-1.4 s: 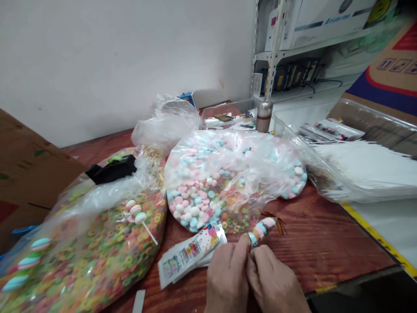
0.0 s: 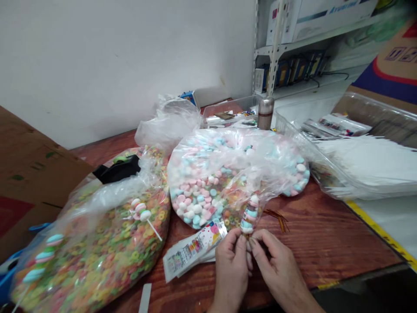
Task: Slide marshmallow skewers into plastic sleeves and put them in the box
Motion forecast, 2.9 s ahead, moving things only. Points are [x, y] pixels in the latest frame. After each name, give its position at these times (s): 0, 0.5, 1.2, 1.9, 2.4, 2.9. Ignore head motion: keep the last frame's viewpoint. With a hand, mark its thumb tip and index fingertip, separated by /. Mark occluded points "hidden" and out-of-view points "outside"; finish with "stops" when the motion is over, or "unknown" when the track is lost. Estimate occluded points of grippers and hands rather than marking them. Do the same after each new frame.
pink and blue marshmallow skewer in sleeve: [250, 215] [251, 214] [255, 244] hidden hidden hidden
printed clear plastic sleeve: hidden hidden hidden [185, 266] [197, 255] [203, 244]
gold twist tie: [247, 236] [249, 235] [253, 277] hidden hidden hidden
left hand: [245, 234]/[251, 239] [250, 236]/[255, 235] [242, 258]/[264, 251] outside [204, 272]/[195, 241] [209, 261]/[193, 232]
right hand: [254, 243]/[251, 251] [256, 239]/[251, 245] [256, 259]/[262, 270] [207, 271]/[204, 261] [208, 237]/[212, 239] [231, 222]/[227, 215]

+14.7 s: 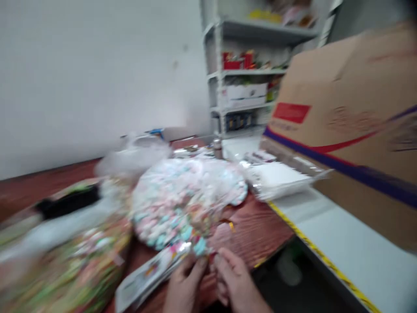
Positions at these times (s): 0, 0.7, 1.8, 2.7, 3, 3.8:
blue and green marshmallow skewer: [190, 237] [188, 241] hidden [204, 231] [193, 226] [194, 225]
printed clear plastic sleeve: [188, 234] [186, 238] hidden [206, 229] [193, 224] [195, 222]
right hand: [215, 258]/[214, 273] [197, 268]/[196, 283] [236, 224]/[237, 228] [201, 249]/[201, 262] [198, 250]/[198, 243] [192, 247]/[188, 253]

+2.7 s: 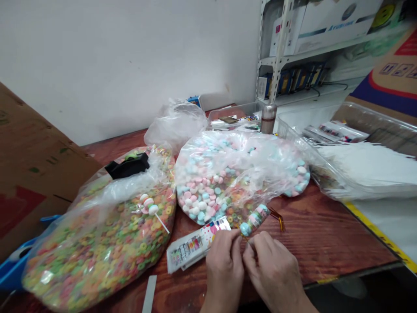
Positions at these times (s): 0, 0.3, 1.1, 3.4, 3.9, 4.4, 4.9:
blue and green marshmallow skewer: [254, 220] [240, 211] [242, 210] hidden hidden hidden hidden
printed clear plastic sleeve: [256, 218] [240, 208] [243, 208] hidden hidden hidden hidden
printed clear plastic sleeve: [195, 243] [195, 243] [195, 243] [195, 243] [204, 242] [218, 240] [201, 254]
left hand: [238, 240]/[241, 234] [240, 230]/[238, 232] [230, 235]/[237, 230] outside/[145, 307] [208, 252]/[198, 224] [234, 267]/[241, 240] [204, 243]/[205, 247]
right hand: [252, 242]/[252, 257] [246, 239]/[245, 230] [240, 238]/[235, 241] [211, 234]/[211, 224] [214, 233]/[211, 225] [234, 226]/[241, 205] [225, 249]/[232, 258]

